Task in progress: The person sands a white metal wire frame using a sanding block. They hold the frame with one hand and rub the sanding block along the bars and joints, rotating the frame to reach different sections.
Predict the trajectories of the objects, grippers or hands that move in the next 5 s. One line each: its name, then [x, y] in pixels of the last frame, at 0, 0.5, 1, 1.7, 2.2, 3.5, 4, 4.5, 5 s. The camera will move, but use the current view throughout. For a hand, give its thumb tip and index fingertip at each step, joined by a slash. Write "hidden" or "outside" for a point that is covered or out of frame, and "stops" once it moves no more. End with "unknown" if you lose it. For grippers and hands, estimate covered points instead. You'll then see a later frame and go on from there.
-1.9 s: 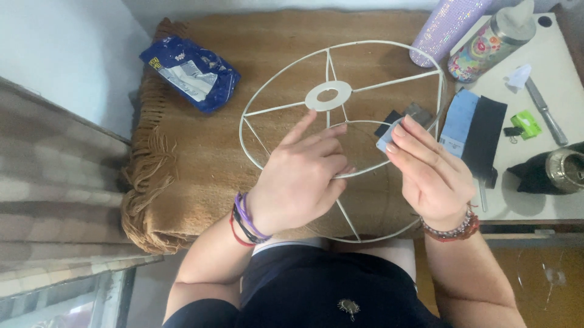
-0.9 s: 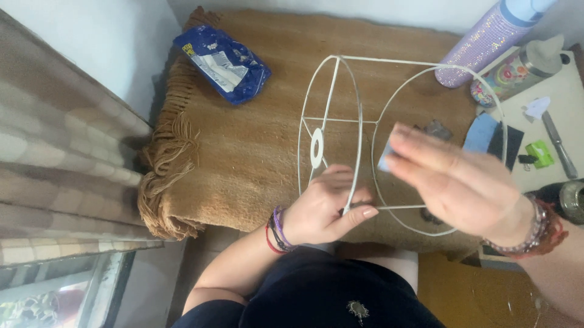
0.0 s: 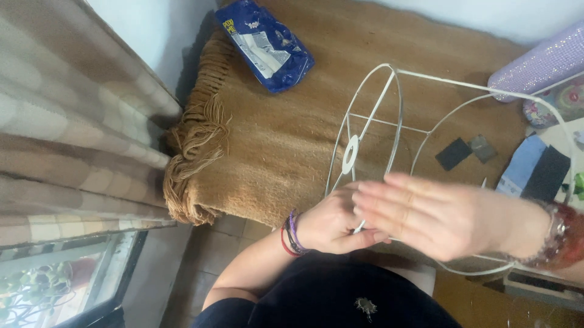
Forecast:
white wire lampshade frame: [438, 164] [443, 164] [444, 165] [443, 162] [456, 166] [498, 191] [495, 190] [503, 197] [501, 195]
small blue-backed sandpaper piece: hidden hidden hidden hidden hidden [420, 99] [407, 110] [403, 138] [377, 165]
left hand: [383, 237]/[388, 232] [378, 231]/[370, 231] [385, 234]/[378, 237] [380, 232]/[379, 234] [342, 186]/[358, 196] [371, 177]/[375, 209] [369, 176]/[373, 206] [380, 187]/[382, 206] [375, 188]/[377, 206]
right hand: [381, 227]/[359, 214] [381, 240]/[358, 214] [387, 217]/[363, 200] [394, 200]/[365, 192] [578, 197]/[571, 176] [410, 137]/[396, 122] [404, 136]/[391, 123] [412, 136]/[403, 131] [388, 162]/[387, 154]

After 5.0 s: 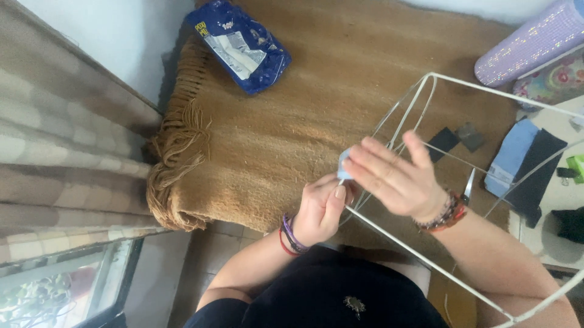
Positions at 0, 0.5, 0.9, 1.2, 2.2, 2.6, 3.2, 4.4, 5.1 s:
white wire lampshade frame: [465, 191] [450, 150] [439, 142] [428, 140] [425, 145] [460, 167] [458, 177] [454, 170] [455, 173]
small blue-backed sandpaper piece: [347, 164] [402, 143] [350, 154] [334, 156] [335, 144] [362, 123] [356, 126] [353, 118] [359, 113]
left hand: [339, 189]/[346, 207] [338, 183]/[349, 179] [331, 173]/[336, 178] [321, 175]/[328, 182] [319, 161]/[324, 178] [340, 132]/[337, 160] [340, 141]/[337, 170] [330, 144]/[351, 151] [334, 152]/[348, 158]
right hand: [359, 161]/[354, 153] [404, 152]/[395, 142] [366, 164]/[358, 162] [337, 158]/[330, 152] [355, 145]/[324, 146] [375, 131]/[361, 125] [348, 132]/[345, 130] [339, 123]/[337, 121] [354, 102]/[346, 107]

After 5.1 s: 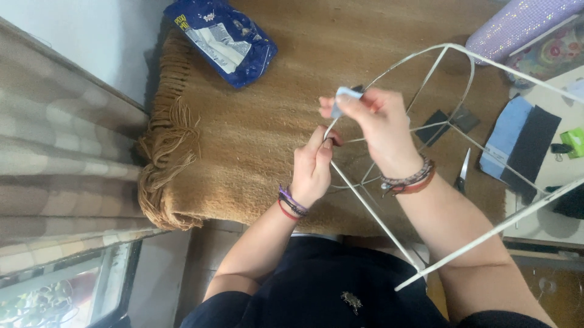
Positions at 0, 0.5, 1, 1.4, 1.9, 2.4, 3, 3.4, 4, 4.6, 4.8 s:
small blue-backed sandpaper piece: [346, 99] [355, 87] [405, 44] [404, 49] [402, 54] [394, 56] [408, 44] [374, 77] [349, 95] [382, 67] [370, 79]
left hand: [324, 141]/[339, 147] [325, 143]/[339, 149] [328, 139]/[338, 146] [329, 139]/[339, 147] [330, 140]/[340, 148] [330, 136]/[339, 145] [328, 136]/[336, 146] [331, 131]/[339, 143] [332, 122]/[339, 131] [332, 118]/[340, 125] [332, 117]/[341, 125]
right hand: [340, 88]/[333, 94] [351, 83]/[334, 94] [398, 42]/[374, 63] [398, 50]/[375, 69] [392, 57]/[378, 76] [402, 50]/[366, 63] [406, 48]/[398, 22] [371, 73]/[369, 84] [337, 99]/[337, 97] [363, 75]/[364, 79] [354, 82]/[357, 77]

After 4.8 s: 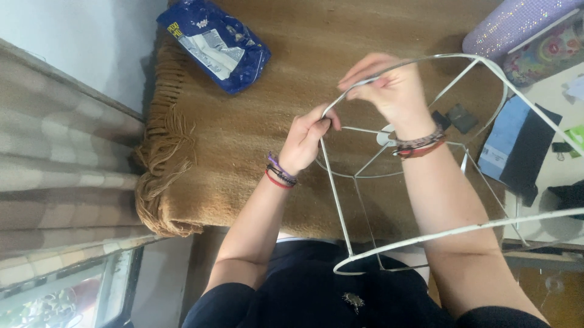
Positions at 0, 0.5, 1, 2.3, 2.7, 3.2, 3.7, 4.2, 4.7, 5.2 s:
white wire lampshade frame: [436, 159] [439, 138] [437, 141] [444, 162] [434, 160] [365, 98] [358, 118] [358, 118] [369, 116] [370, 111]
small blue-backed sandpaper piece: [363, 83] [353, 72] [371, 59] [332, 108] [421, 81] [413, 170] [474, 184] [513, 171] [433, 184] [423, 184]
left hand: [326, 121]/[335, 130] [324, 119]/[333, 128] [319, 121]/[331, 131] [325, 134]/[334, 141] [300, 118]/[323, 120] [352, 151]/[358, 148] [377, 207]/[367, 187] [424, 194]/[441, 155] [367, 199]/[344, 192] [380, 193]/[364, 191]
right hand: [347, 86]/[350, 81] [334, 83]/[335, 85] [346, 75]/[335, 66] [335, 92]/[312, 81] [421, 76]/[369, 76] [406, 178]/[415, 167] [484, 177]/[467, 186] [511, 168]/[512, 166] [433, 186]/[428, 171] [414, 192]/[410, 179]

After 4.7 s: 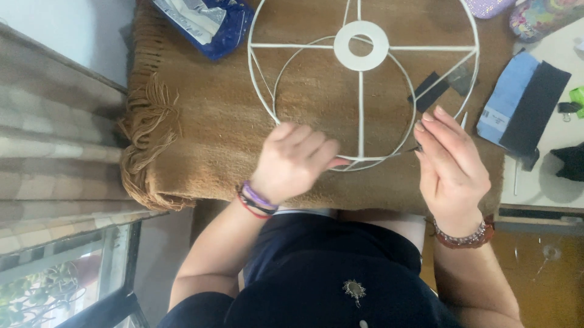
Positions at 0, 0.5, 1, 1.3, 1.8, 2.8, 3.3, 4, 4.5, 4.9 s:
white wire lampshade frame: [354, 71] [357, 67] [358, 68] [356, 68] [358, 67] [359, 67] [376, 97] [375, 104] [377, 97] [338, 104]
small blue-backed sandpaper piece: [421, 141] [412, 143] [409, 142] [409, 139] [403, 141] [454, 145] [446, 151] [430, 134] [436, 130] [464, 138]
left hand: [351, 160]/[328, 154] [367, 154]/[350, 154] [365, 154]/[351, 154] [367, 154]/[352, 154] [366, 154]/[352, 155] [351, 144]/[344, 143] [380, 172]/[383, 152] [376, 171]/[379, 157] [378, 170]/[379, 161] [289, 195]/[271, 153]
right hand: [421, 143]/[416, 128] [402, 152]/[399, 139] [405, 153]/[402, 138] [398, 157]/[395, 143] [391, 162]/[388, 147] [468, 154]/[464, 140] [455, 153]/[445, 145] [440, 139]/[426, 126] [442, 145]/[427, 135] [481, 137]/[460, 131]

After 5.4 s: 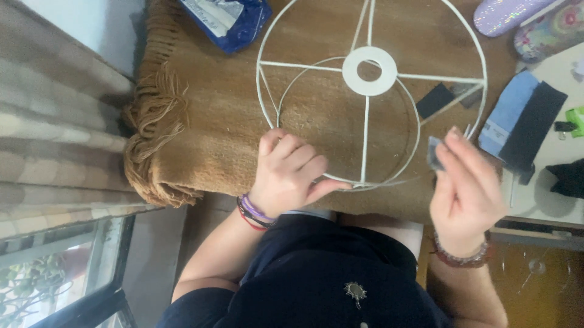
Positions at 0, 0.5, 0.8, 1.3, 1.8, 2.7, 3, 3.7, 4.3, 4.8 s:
white wire lampshade frame: [363, 93] [381, 87] [382, 87] [380, 88] [329, 67] [330, 64] [329, 63] [330, 64] [329, 63] [339, 59]
small blue-backed sandpaper piece: [435, 153] [383, 181] [393, 180] [380, 181] [443, 139] [408, 114] [390, 122] [386, 129] [442, 117] [381, 124]
left hand: [350, 185]/[316, 172] [380, 182]/[346, 180] [378, 180]/[346, 181] [366, 168]/[350, 169] [373, 152]/[371, 122] [349, 150]/[337, 153] [348, 149]/[338, 152] [350, 149]/[333, 156] [353, 145]/[343, 146] [356, 143]/[355, 147]
right hand: [441, 162]/[435, 147] [394, 186]/[386, 178] [398, 183]/[390, 180] [390, 185]/[379, 181] [450, 149]/[447, 135] [404, 131]/[392, 123] [391, 142]/[376, 135] [382, 140]/[370, 135] [443, 131]/[432, 118] [390, 136]/[383, 124]

